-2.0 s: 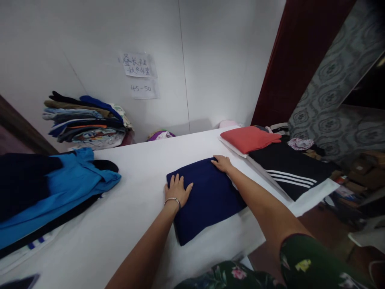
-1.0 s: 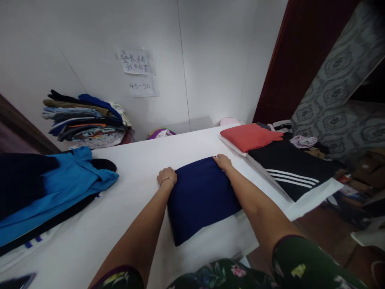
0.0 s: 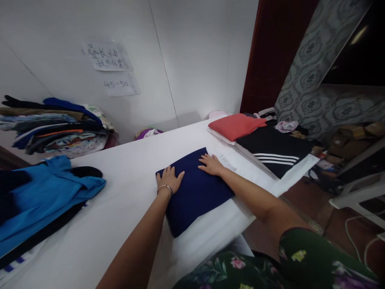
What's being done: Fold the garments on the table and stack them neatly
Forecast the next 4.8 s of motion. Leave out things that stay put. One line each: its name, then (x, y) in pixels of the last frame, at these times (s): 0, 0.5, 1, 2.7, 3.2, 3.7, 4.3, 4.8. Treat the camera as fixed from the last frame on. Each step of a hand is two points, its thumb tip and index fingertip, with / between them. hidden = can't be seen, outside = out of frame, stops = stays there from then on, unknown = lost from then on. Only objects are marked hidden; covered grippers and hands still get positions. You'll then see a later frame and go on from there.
folded navy garment with white band: (194, 188) (196, 187) (190, 188) (185, 191) stops
left hand: (184, 172)/(175, 167) (168, 173)/(159, 170) (167, 186)/(160, 181) (166, 211)/(155, 197) unknown
right hand: (198, 166)/(198, 160) (225, 166)/(229, 158) (221, 174)/(225, 163) (208, 187)/(207, 175) (205, 179)/(207, 168) (195, 163)/(198, 155) (196, 164)/(199, 156) (193, 159)/(196, 151)

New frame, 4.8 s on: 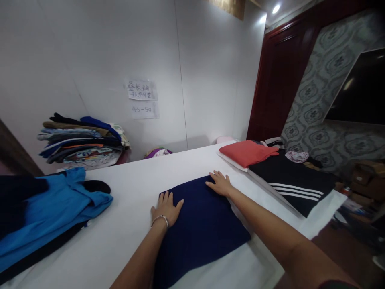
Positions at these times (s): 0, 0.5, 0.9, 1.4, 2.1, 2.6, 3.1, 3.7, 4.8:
folded navy garment with white band: (200, 223) (200, 223) (200, 223) (200, 223) (201, 218) (202, 218) (202, 218) (202, 218) (205, 216)
left hand: (182, 199)/(173, 194) (181, 200)/(172, 194) (182, 200)/(172, 194) (182, 198)/(172, 192) (176, 230)/(163, 221) (181, 274)/(175, 240) (174, 272)/(179, 244) (168, 285)/(177, 245) (169, 193)/(163, 193)
right hand: (206, 182)/(209, 173) (206, 181)/(207, 177) (209, 188)/(210, 180) (221, 192)/(222, 185) (238, 211)/(238, 197) (252, 236)/(242, 218) (260, 229)/(241, 216) (237, 250)/(222, 227) unknown

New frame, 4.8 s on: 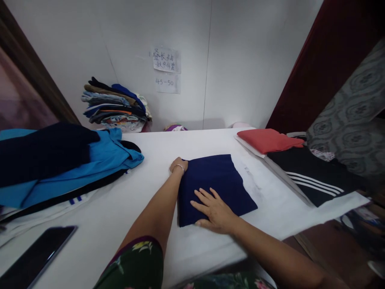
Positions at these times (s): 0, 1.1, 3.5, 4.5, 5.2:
left hand: (187, 162)/(182, 161) (188, 167)/(176, 166) (200, 175)/(188, 170) (198, 177)/(184, 170) (198, 177)/(184, 170)

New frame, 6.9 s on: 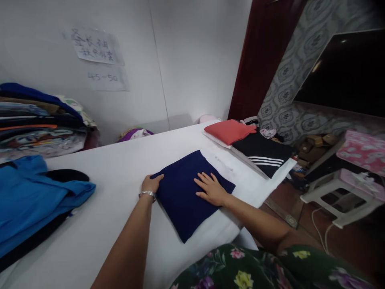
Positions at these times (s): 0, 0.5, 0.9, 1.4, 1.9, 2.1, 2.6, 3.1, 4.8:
folded navy garment with white band: (191, 189) (194, 189) (195, 189) (196, 188) (214, 177) (244, 158) (268, 146) (269, 146) (240, 151)
left hand: (163, 174)/(157, 176) (157, 173)/(157, 179) (157, 173)/(157, 180) (159, 182)/(158, 185) (177, 179)/(177, 179) (208, 160)/(205, 158) (253, 144)/(246, 147) (253, 147)/(241, 145) (183, 188)/(182, 185)
right hand: (197, 191)/(195, 177) (198, 213)/(192, 198) (223, 173)/(226, 163) (222, 168)/(220, 163) (237, 159)/(229, 149) (265, 142)/(256, 131) (272, 135)/(273, 130) (257, 137)/(257, 135) unknown

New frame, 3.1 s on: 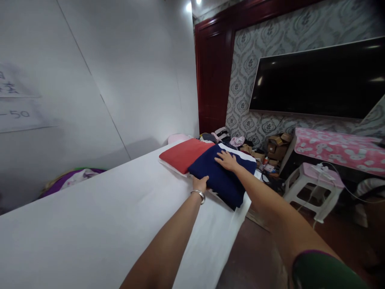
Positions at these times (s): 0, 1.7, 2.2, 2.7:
folded navy garment with white band: (224, 172) (190, 189) stops
left hand: (211, 174)/(201, 172) outside/(93, 285) unknown

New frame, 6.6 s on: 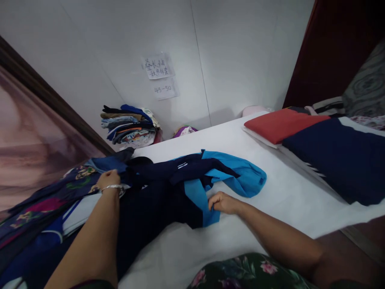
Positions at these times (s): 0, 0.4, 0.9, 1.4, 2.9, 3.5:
navy and light blue jacket: (168, 193) (172, 194) (185, 204) (189, 205) (179, 216) (180, 208)
right hand: (214, 210)/(209, 213) (219, 209)/(219, 213) (278, 208)/(285, 212) (244, 164)/(242, 161) (275, 178)/(267, 169) (265, 160)/(262, 161)

